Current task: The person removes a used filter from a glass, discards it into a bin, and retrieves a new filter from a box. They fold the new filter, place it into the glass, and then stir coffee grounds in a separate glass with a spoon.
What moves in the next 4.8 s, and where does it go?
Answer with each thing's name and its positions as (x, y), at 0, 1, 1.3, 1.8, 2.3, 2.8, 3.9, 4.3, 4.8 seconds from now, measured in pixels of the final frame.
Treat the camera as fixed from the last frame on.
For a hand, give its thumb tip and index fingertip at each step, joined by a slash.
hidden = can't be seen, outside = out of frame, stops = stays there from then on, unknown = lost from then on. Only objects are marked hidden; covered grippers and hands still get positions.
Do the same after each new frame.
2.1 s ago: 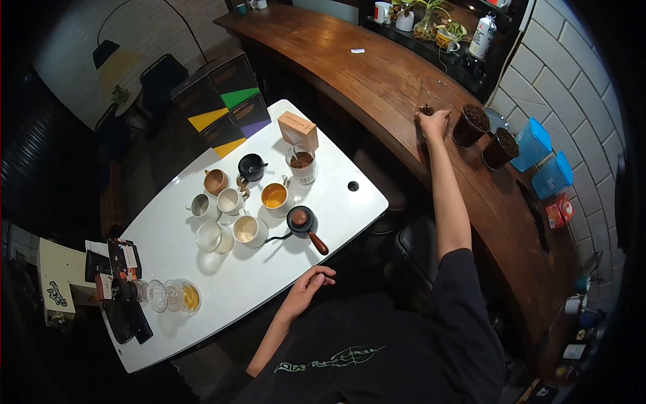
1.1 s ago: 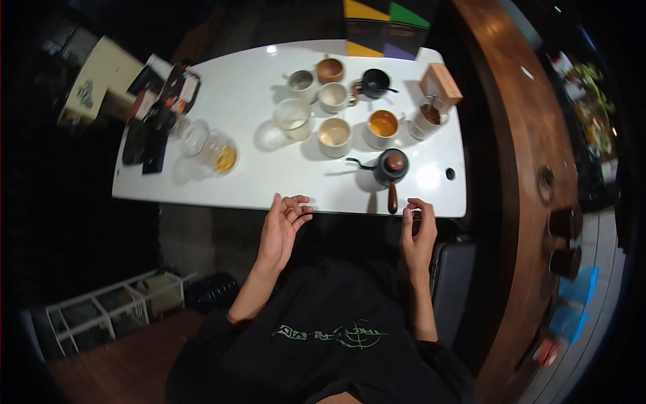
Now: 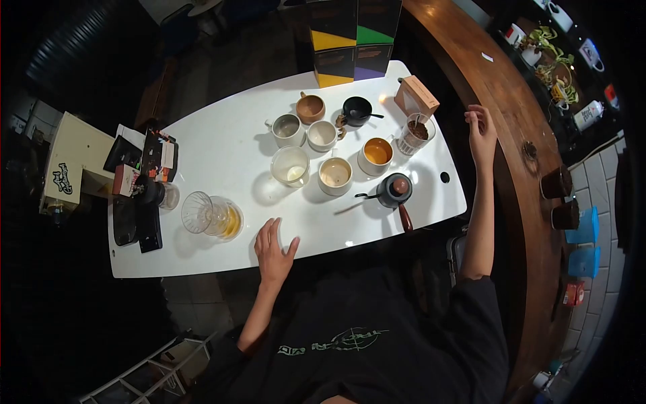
orange coffee filter box: (416, 97) (416, 97) (416, 97) (416, 97) (422, 80) (411, 122) (390, 139) (388, 152) (382, 168)
left hand: (296, 239)/(281, 222) (282, 299)/(293, 293) (271, 313)/(277, 313) (329, 256)/(334, 248) (361, 197)/(359, 185) (402, 135)/(351, 103) (367, 155)/(321, 127) (363, 177)/(304, 135) (373, 195)/(342, 157)
right hand: (473, 113)/(471, 111) (412, 271)/(419, 274) (374, 301)/(369, 294) (461, 104)/(462, 99) (434, 87)/(427, 66) (458, 128)/(445, 80) (453, 147)/(449, 112) (461, 174)/(459, 142) (457, 171)/(456, 149)

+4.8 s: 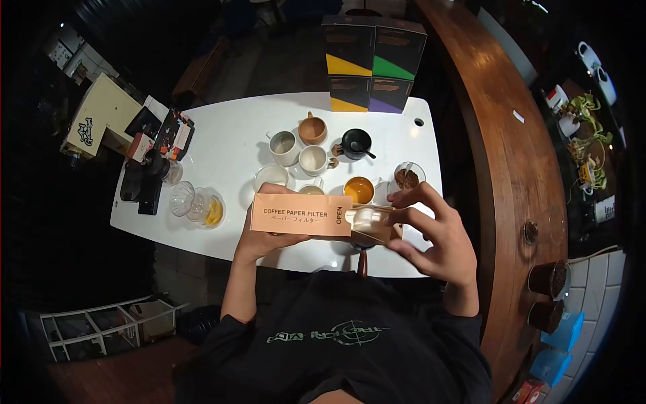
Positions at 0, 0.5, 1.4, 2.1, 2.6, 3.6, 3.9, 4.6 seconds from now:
orange coffee filter box: (318, 217) (324, 218) (319, 223) (307, 215) (303, 215) (306, 211) (302, 211) (301, 209)
white paper coffee filter: hidden hidden hidden (351, 205) (347, 201) (356, 196) (352, 195) (353, 191)
left hand: (310, 238)/(291, 194) (311, 241)/(288, 196) (312, 242)/(284, 204) (299, 237)/(272, 199) (295, 237)/(269, 201) (296, 234)/(272, 198) (292, 234)/(270, 199) (287, 232)/(267, 198)
right hand: (389, 245)/(393, 223) (393, 233)/(399, 219) (387, 226)/(386, 215) (379, 216)/(379, 206) (366, 211)/(365, 166) (383, 199)/(389, 192) (374, 202)/(380, 184) (393, 191)/(393, 187)

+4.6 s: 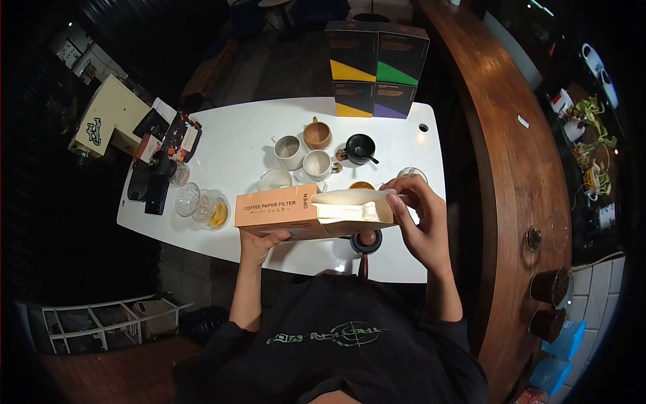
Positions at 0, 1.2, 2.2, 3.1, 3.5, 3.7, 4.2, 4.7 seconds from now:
orange coffee filter box: (303, 212) (318, 219) (205, 254) (200, 243) (202, 243) (204, 236) (266, 221) (446, 138)
white paper coffee filter: (351, 196) (355, 102) (274, 247) hidden hidden hidden (264, 242) (264, 242)
left hand: (288, 235)/(270, 201) (311, 239)/(291, 205) (181, 271)/(194, 246) (202, 259)/(208, 235) (197, 258)/(202, 234) (205, 255)/(210, 236) (217, 247)/(226, 186) (246, 231)/(244, 225)
right hand: (391, 196)/(391, 192) (392, 149)/(380, 136) (284, 243)/(288, 237) (191, 246)/(199, 219) (206, 249)/(209, 227) (202, 254)/(205, 220) (289, 248)/(298, 193) (454, 151)/(472, 144)

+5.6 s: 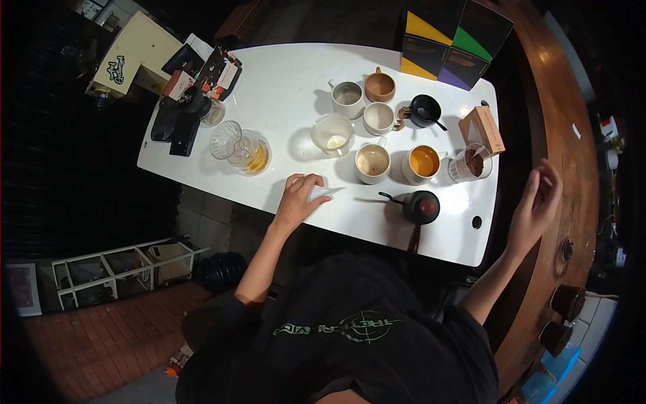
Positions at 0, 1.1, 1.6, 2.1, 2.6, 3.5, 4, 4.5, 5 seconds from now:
white paper coffee filter: (320, 194) (255, 187) (264, 179) (271, 178) (285, 188) (328, 238) (273, 252) (197, 211) (181, 213)
left hand: (328, 200)/(320, 184) (248, 196)/(250, 171) (248, 193)/(256, 178) (255, 188)/(249, 188) (274, 208)/(268, 202) (322, 242)/(323, 209) (276, 223)/(308, 230) (173, 235)/(213, 195) (186, 236)/(202, 199)
right hand: (531, 171)/(540, 160) (253, 201)/(257, 203) (249, 196)/(253, 199) (260, 207)/(256, 191) (276, 211)/(272, 189) (341, 256)/(344, 225) (284, 284)/(276, 268) (202, 235)/(193, 222) (170, 231)/(174, 217)

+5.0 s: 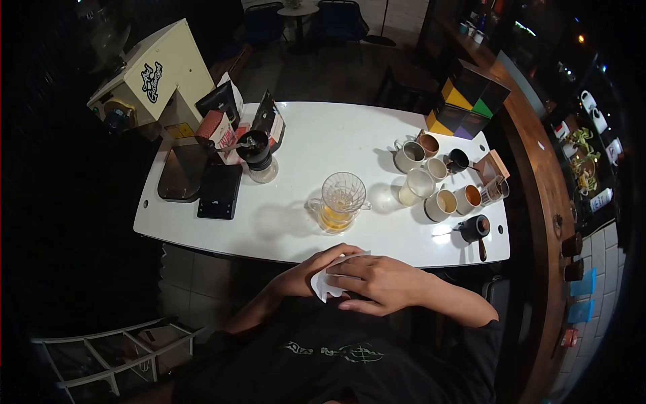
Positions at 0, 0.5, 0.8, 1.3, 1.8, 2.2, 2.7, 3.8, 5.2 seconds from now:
white paper coffee filter: (331, 278) (336, 270) (329, 264) (324, 248) (326, 236) (331, 231) (334, 225) (338, 170) (335, 185)
left hand: (348, 303)/(364, 253) (348, 297)/(361, 241) (345, 288)/(356, 236) (343, 266)/(347, 219) (348, 249)/(346, 202) (354, 246)/(351, 195) (359, 245)/(351, 190) (368, 207)/(323, 136) (338, 220)/(334, 201)
right hand: (346, 299)/(339, 282) (348, 285)/(342, 272) (342, 277)/(334, 268) (338, 260)/(332, 253) (345, 242)/(336, 237) (351, 239)/(342, 234) (353, 240)/(343, 234) (352, 166)/(348, 165) (351, 195)/(346, 196)

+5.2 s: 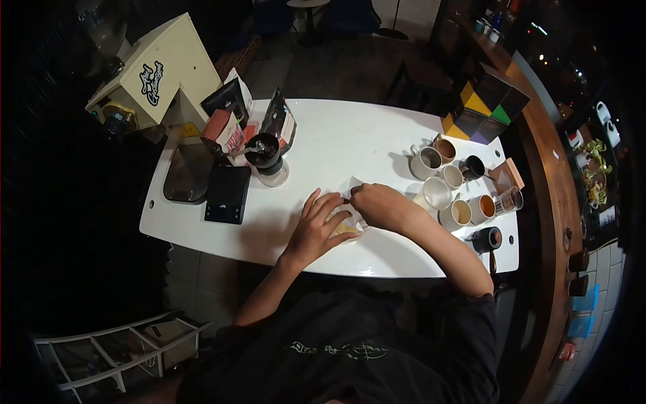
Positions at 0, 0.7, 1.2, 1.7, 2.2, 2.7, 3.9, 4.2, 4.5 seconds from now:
glass of coffee grounds with spoon: (508, 201) (508, 201) (508, 201) (508, 201) (508, 201) (508, 201) (541, 209) (532, 249) (447, 293)
left hand: (352, 235)/(348, 216) (338, 245)/(335, 228) (327, 256)/(319, 259) (357, 275)/(388, 268) (396, 308)/(400, 322) (434, 295)/(436, 296) (449, 291)/(448, 287) (508, 313)/(501, 275) (466, 321)/(442, 270)
right hand: (366, 210)/(361, 210) (358, 220)/(356, 216) (360, 200)/(364, 201) (351, 318)/(347, 289) (462, 326)/(458, 323) (529, 241)/(535, 233) (538, 216)/(554, 203) (532, 275)/(552, 234) (474, 337)/(490, 276)

